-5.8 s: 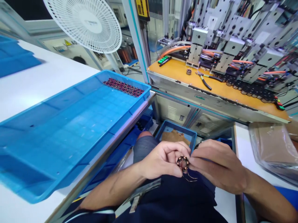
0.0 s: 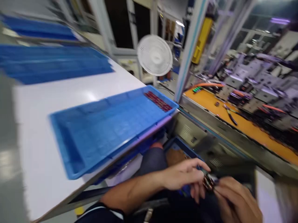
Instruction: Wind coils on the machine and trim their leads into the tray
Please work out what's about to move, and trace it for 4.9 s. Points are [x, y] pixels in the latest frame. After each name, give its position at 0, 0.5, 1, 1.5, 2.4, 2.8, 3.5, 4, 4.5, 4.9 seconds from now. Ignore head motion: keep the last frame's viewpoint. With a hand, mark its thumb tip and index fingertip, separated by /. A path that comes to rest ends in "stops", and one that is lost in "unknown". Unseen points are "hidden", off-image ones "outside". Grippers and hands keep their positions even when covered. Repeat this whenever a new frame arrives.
copper-wound stator coil: [209, 182] [211, 176] [208, 172] [211, 175] [215, 173] [213, 174] [206, 173] [194, 158] [200, 160] [203, 161]
green-and-black wire cutters: [231, 114] [231, 114] [231, 114] [231, 114] [231, 114] [231, 114] [231, 114] [232, 115] [231, 178] [214, 193]
left hand: [204, 179]/[211, 179] [211, 186]/[205, 175] [207, 179]/[208, 171] [210, 183]/[209, 175] [215, 181]/[222, 171] [212, 183]/[219, 173] [204, 181]/[213, 181] [193, 164]/[198, 162] [198, 166]/[204, 163] [200, 168]/[208, 164]
right hand: [217, 193]/[214, 190] [224, 186]/[222, 187] [212, 179]/[210, 182] [215, 182]/[204, 175] [215, 188]/[222, 179] [223, 182]/[225, 187] [219, 174]/[222, 193] [228, 118]/[233, 119] [226, 182]/[226, 171] [212, 215]/[213, 180]

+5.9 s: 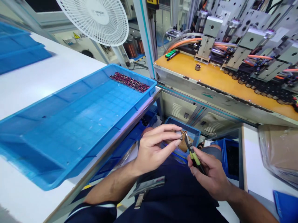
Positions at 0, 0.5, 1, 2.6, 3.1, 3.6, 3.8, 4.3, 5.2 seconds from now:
copper-wound stator coil: [179, 135] [178, 137] [177, 139] [114, 106] [139, 96] [143, 91] hidden hidden hidden
copper-wound stator coil: [197, 67] [197, 67] [197, 67] [197, 67] [197, 67] [197, 67] [197, 67] [197, 67] [182, 124]
green-and-black wire cutters: [195, 157] [202, 162] [195, 160] hidden hidden [216, 71] [216, 72] [218, 75] [222, 76]
left hand: [178, 143]/[182, 138] [176, 146]/[167, 133] [174, 146]/[168, 131] [119, 107]/[118, 104] [143, 96]/[142, 94] [146, 92]/[146, 90] [146, 93]/[145, 90] [186, 67]/[185, 61] [182, 132]/[174, 105]
right hand: [192, 167]/[187, 147] [202, 179]/[200, 151] [198, 181]/[195, 151] unknown

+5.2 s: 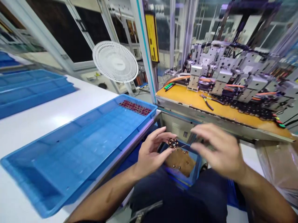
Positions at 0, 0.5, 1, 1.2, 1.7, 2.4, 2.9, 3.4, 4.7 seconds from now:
copper-wound stator coil: [173, 143] [178, 154] [178, 155] [181, 157] [178, 159] [183, 164] [187, 172] [186, 171] [183, 176]
left hand: [173, 150]/[165, 129] [179, 162]/[171, 138] [180, 163]/[173, 139] [180, 166]/[174, 141] [177, 167]/[177, 150] [182, 173]/[183, 158] [186, 179]/[190, 167] [184, 180]/[188, 162] [186, 191]/[187, 173]
right hand: [192, 141]/[191, 132] [186, 185]/[184, 183] [189, 158]/[190, 165] [185, 164]/[189, 157] [190, 160]/[190, 165] [193, 161]/[197, 169] [194, 171]/[191, 159] [189, 158]/[193, 163] [195, 192]/[198, 195]

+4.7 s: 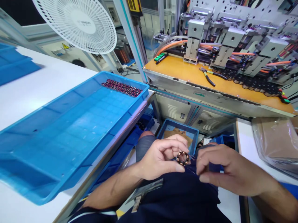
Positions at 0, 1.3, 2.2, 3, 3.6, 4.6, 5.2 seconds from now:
copper-wound stator coil: [183, 159] [187, 154] [186, 162] [184, 158] [181, 149] [185, 152] [188, 143]
left hand: [186, 174]/[188, 155] [185, 161]/[187, 152] [172, 168]/[183, 154] [167, 177]/[160, 155] [176, 164]/[177, 147] [172, 156]/[169, 145] [186, 155]/[185, 141]
right hand: [197, 174]/[200, 177] [197, 157]/[193, 160] [199, 161]/[195, 168] [195, 158]/[194, 159] [192, 152]/[191, 152] [198, 150]/[195, 154] [201, 147]/[197, 151]

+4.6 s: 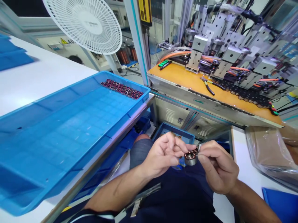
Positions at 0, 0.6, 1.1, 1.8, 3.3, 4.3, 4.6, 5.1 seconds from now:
copper-wound stator coil: [190, 157] [192, 149] [187, 145] [191, 143] [191, 151] [162, 131] [166, 133] [171, 133]
green-and-black wire cutters: [209, 85] [209, 85] [209, 85] [209, 85] [209, 85] [208, 84] [213, 91] [195, 158]
left hand: [179, 161]/[174, 150] [190, 160]/[188, 147] [188, 157]/[185, 148] [176, 133]/[179, 132] [190, 157]/[198, 153] [162, 139]/[166, 135] [166, 139]/[170, 137] [171, 140]/[175, 138]
right hand: [202, 156]/[200, 159] [204, 153]/[202, 157] [194, 153]/[195, 158] [188, 149]/[191, 139] [209, 157]/[199, 154] [203, 88]/[209, 88] [208, 97]/[214, 95] [193, 171]/[192, 150]

